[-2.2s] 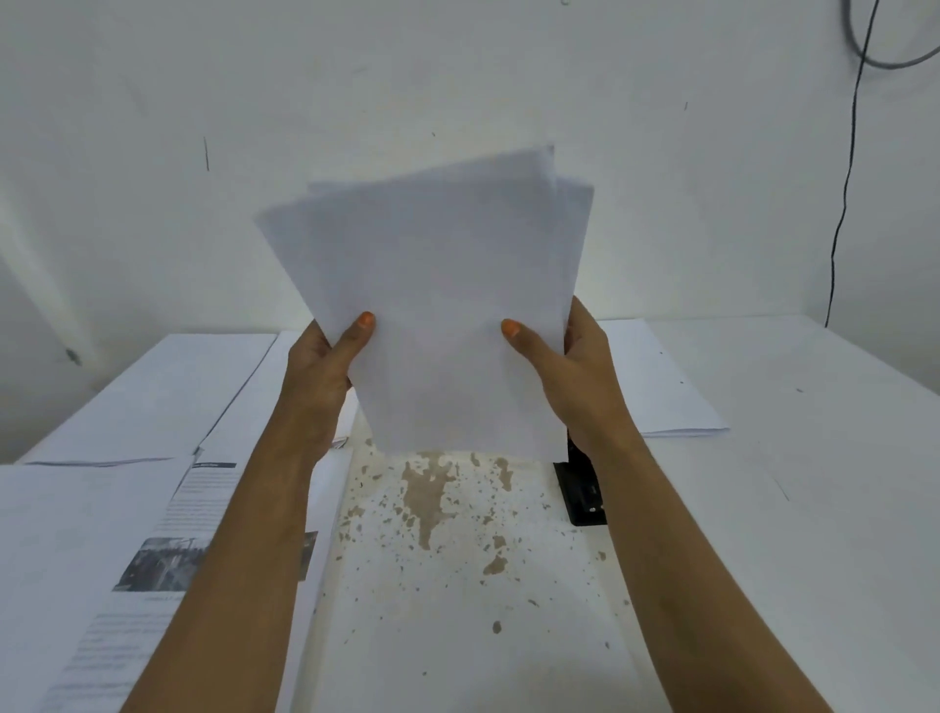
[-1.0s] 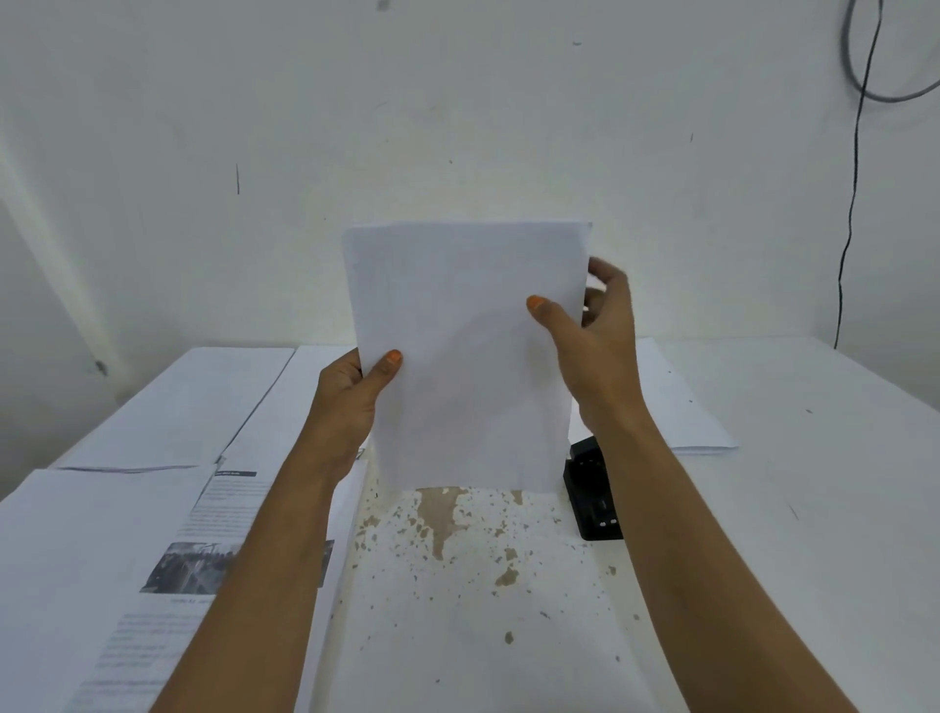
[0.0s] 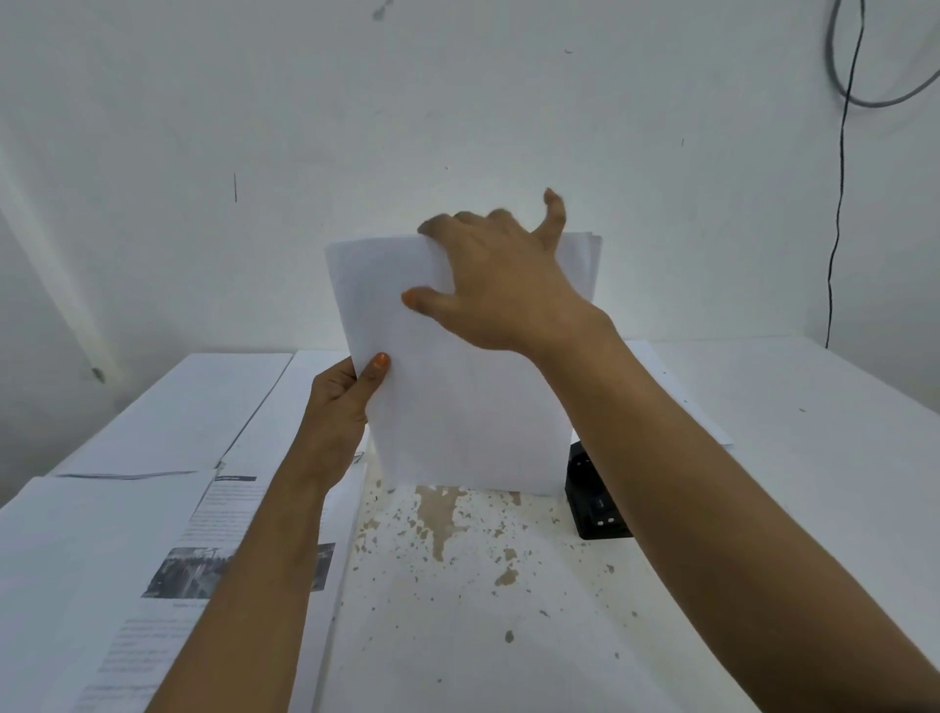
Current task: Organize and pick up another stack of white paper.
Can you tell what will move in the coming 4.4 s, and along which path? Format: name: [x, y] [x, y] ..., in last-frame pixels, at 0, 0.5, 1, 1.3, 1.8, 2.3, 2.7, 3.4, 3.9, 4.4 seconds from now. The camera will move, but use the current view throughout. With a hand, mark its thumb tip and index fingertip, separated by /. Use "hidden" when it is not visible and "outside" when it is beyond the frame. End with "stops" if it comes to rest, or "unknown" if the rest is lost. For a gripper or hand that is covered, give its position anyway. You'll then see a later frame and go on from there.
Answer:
stack of white paper: [467, 365] [465, 369] [462, 359] [470, 363] [481, 376] [443, 346] [444, 349] [466, 309] [431, 326] [426, 321]
left hand: [381, 356]/[401, 349] [379, 355]/[393, 341] [380, 351]/[394, 336] [385, 350]/[398, 336] [395, 352]/[407, 336] [353, 343]/[357, 324] [362, 354]/[367, 335] [389, 366]/[388, 372] [348, 365]/[343, 355] [330, 349]/[325, 329]
right hand: [407, 273]/[424, 208] [410, 284]/[423, 207] [481, 268]/[479, 214] [511, 260]/[511, 240] [438, 289]/[453, 197] [506, 329]/[522, 315] [509, 349]/[504, 334] [507, 345]/[511, 334] [516, 333]/[539, 320] [506, 350]/[514, 333]

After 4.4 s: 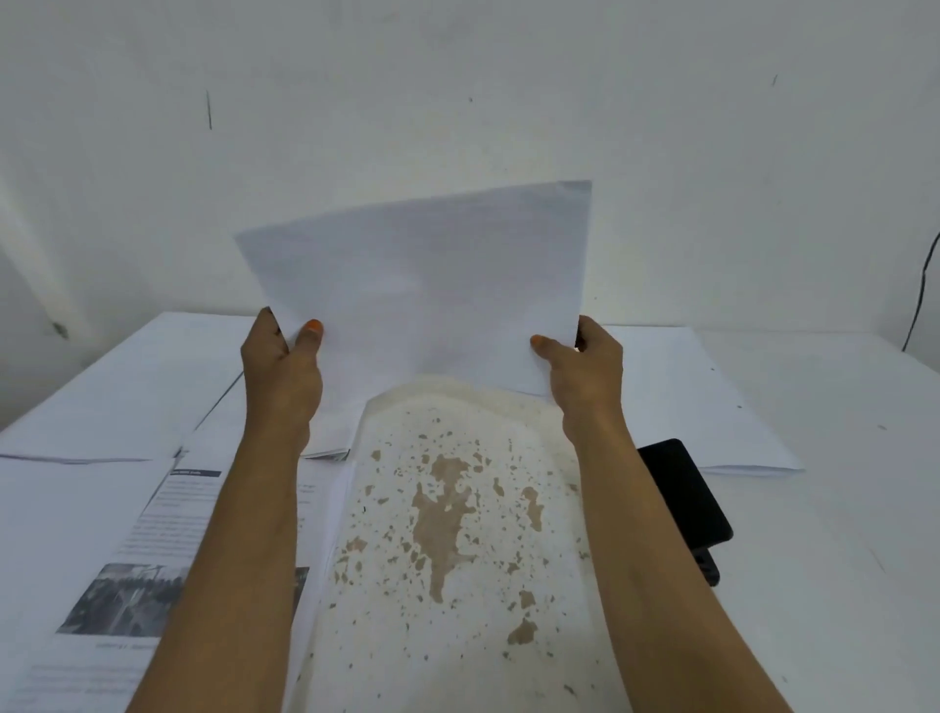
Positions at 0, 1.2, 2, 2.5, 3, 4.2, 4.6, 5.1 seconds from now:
stack of white paper: [438, 294] [466, 305] [467, 313] [446, 268] [488, 297] [431, 362] [437, 358] [455, 379]
left hand: [315, 323]/[309, 297] [379, 341]/[353, 320] [380, 363]/[359, 349] [365, 353]/[365, 339] [420, 355]/[422, 333] [364, 336]/[367, 331] [365, 331]/[372, 324] [387, 343]/[394, 338]
right hand: [534, 337]/[547, 316] [539, 350]/[540, 341] [543, 365]/[546, 355] [549, 335]/[563, 348] [520, 358]/[525, 339] [507, 360]/[491, 362] [516, 351]/[509, 348] [606, 355]/[612, 386]

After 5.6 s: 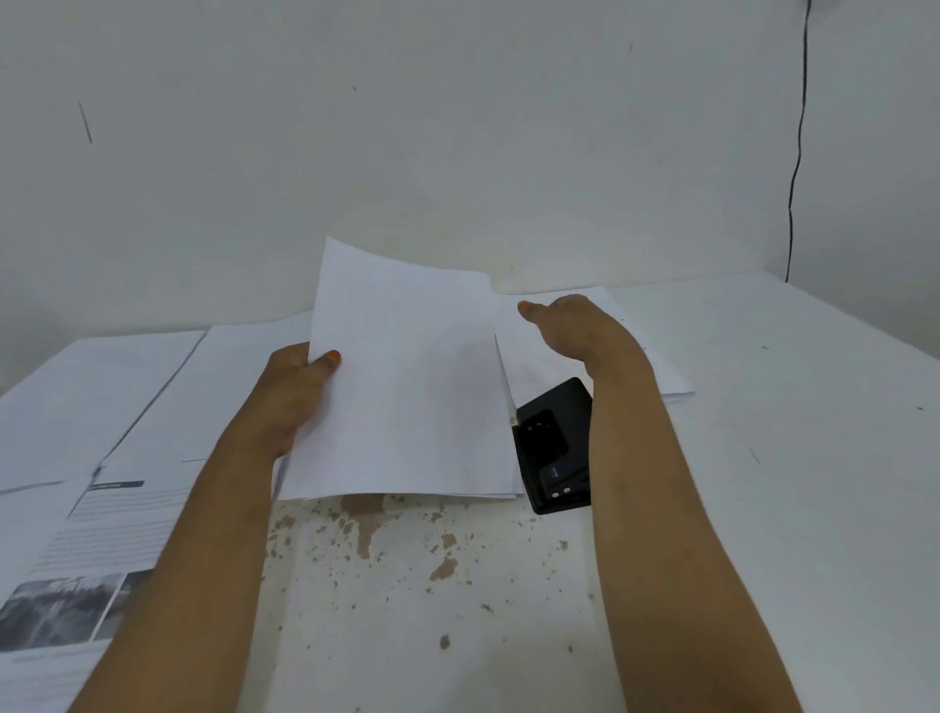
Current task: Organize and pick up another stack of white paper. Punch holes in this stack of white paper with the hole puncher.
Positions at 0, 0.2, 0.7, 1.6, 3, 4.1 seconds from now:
stack of white paper: [407, 378] [402, 387] [426, 424] [449, 461] [457, 488] [461, 492]
left hand: [337, 345]/[343, 340] [330, 354]/[332, 356] [357, 392]/[356, 396] [373, 427]/[377, 429] [379, 448]/[386, 439] [381, 450]/[388, 446]
right hand: [525, 300]/[549, 308] [564, 290]/[554, 337] [615, 328]/[580, 375] [566, 381]/[562, 412] [568, 370]/[595, 409] [581, 381]/[576, 384]

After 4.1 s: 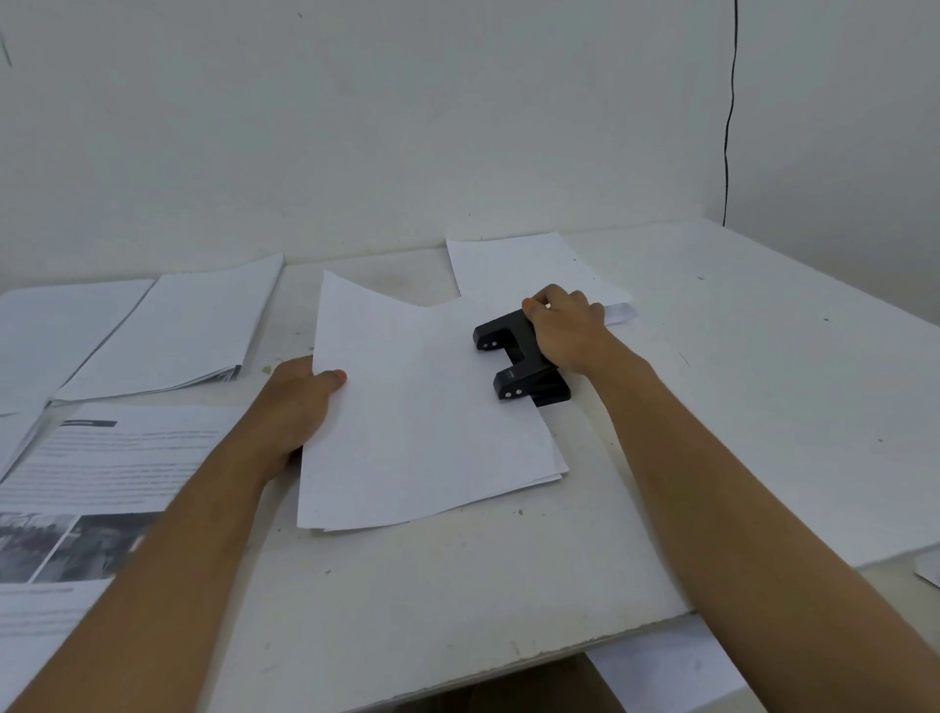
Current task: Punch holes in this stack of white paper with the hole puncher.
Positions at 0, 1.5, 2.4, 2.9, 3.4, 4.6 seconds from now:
stack of white paper: [421, 406] [422, 407] [419, 404] [394, 388] [373, 369] [351, 372]
left hand: [342, 367]/[349, 365] [339, 369]/[348, 364] [336, 368]/[348, 364] [313, 359]/[317, 347] [291, 348]/[288, 335] [267, 347]/[261, 340]
right hand: [531, 301]/[527, 308] [541, 311]/[538, 328] [521, 292]/[527, 321] [549, 280]/[545, 306] [535, 272]/[533, 306] [566, 246]/[530, 266]

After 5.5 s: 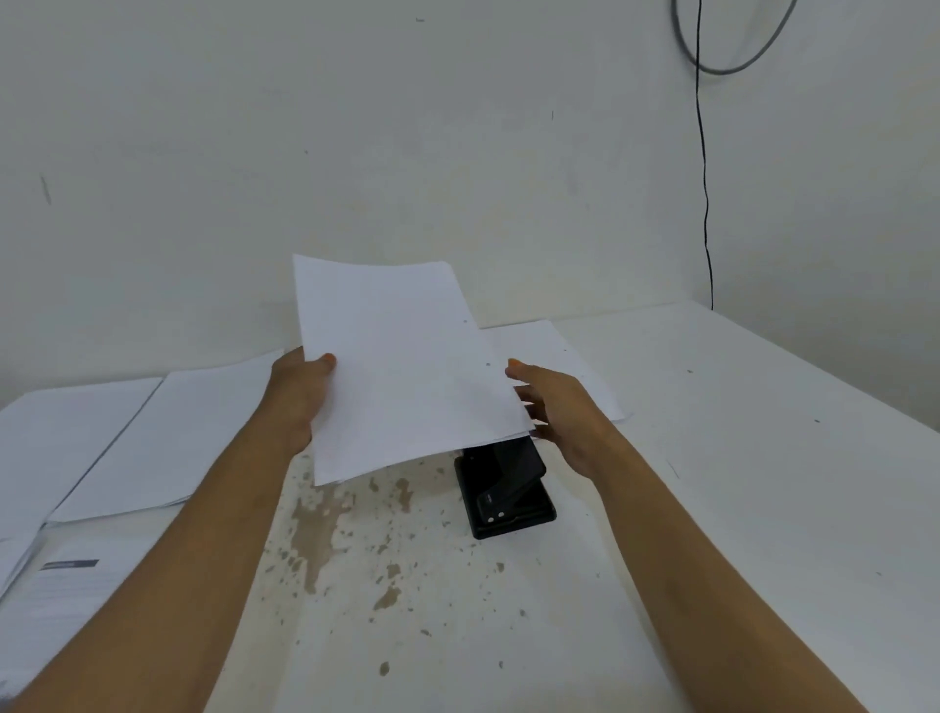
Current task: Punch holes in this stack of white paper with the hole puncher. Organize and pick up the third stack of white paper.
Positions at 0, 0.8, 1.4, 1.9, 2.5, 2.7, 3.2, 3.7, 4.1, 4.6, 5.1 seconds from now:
stack of white paper: [404, 365] [521, 358] [524, 371] stops
stack of white paper: [173, 434] [173, 434] [173, 434] [173, 434] [173, 434] [173, 434] [173, 434] [195, 424] [241, 418] [326, 415] [343, 434]
left hand: [328, 351]/[327, 344] [463, 364]/[466, 367] [460, 383]/[461, 382] [460, 386]/[462, 375] [466, 383]/[462, 366] [471, 384]/[462, 366] [354, 419]/[346, 395] [235, 463]/[211, 459] [262, 455]/[264, 464] [362, 480]/[350, 465] [272, 454]/[230, 452]
right hand: [510, 365]/[498, 375] [587, 368]/[595, 352] [604, 381]/[606, 363] [591, 390]/[599, 379] [546, 397]/[552, 376] [546, 392]/[552, 376] [539, 380]/[532, 379] [459, 400]/[453, 405] [355, 443]/[343, 450] [377, 443]/[372, 442] [392, 441]/[380, 444]

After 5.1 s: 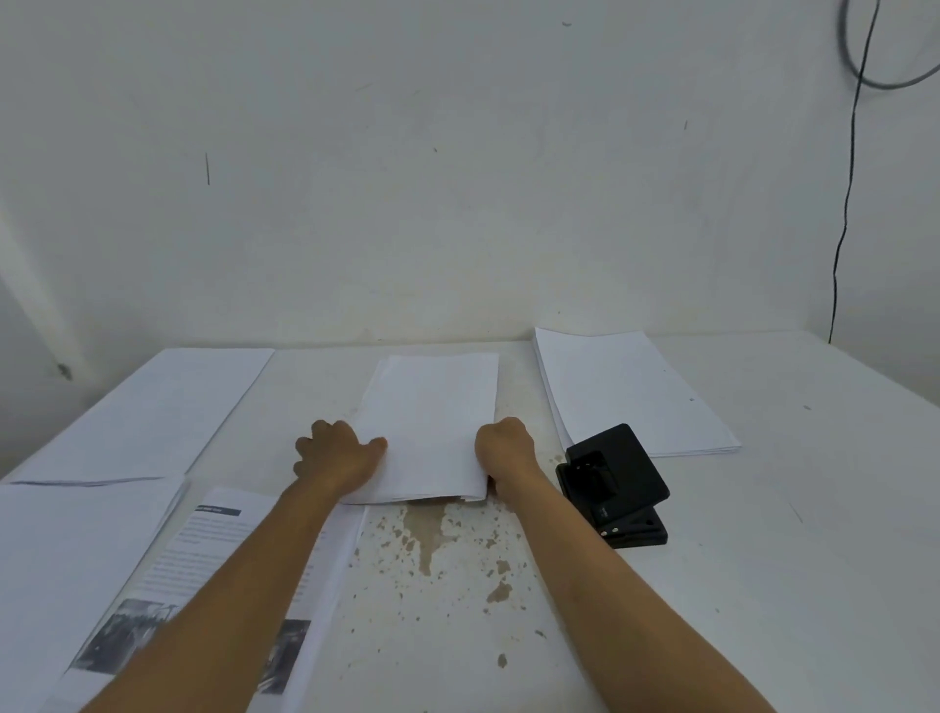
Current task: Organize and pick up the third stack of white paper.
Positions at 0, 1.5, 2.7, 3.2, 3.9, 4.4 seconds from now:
stack of white paper: [429, 423] [454, 394] [449, 353] [445, 293] [444, 330] [457, 302]
left hand: [382, 435]/[341, 428] [368, 498]/[347, 489] [374, 354]/[361, 368] [392, 322]/[400, 330] [394, 341]/[395, 332] [387, 306]/[397, 298]
right hand: [493, 439]/[484, 441] [513, 412]/[503, 424] [516, 391]/[507, 387] [510, 333]/[504, 327] [511, 358]/[503, 339] [499, 299]/[509, 289]

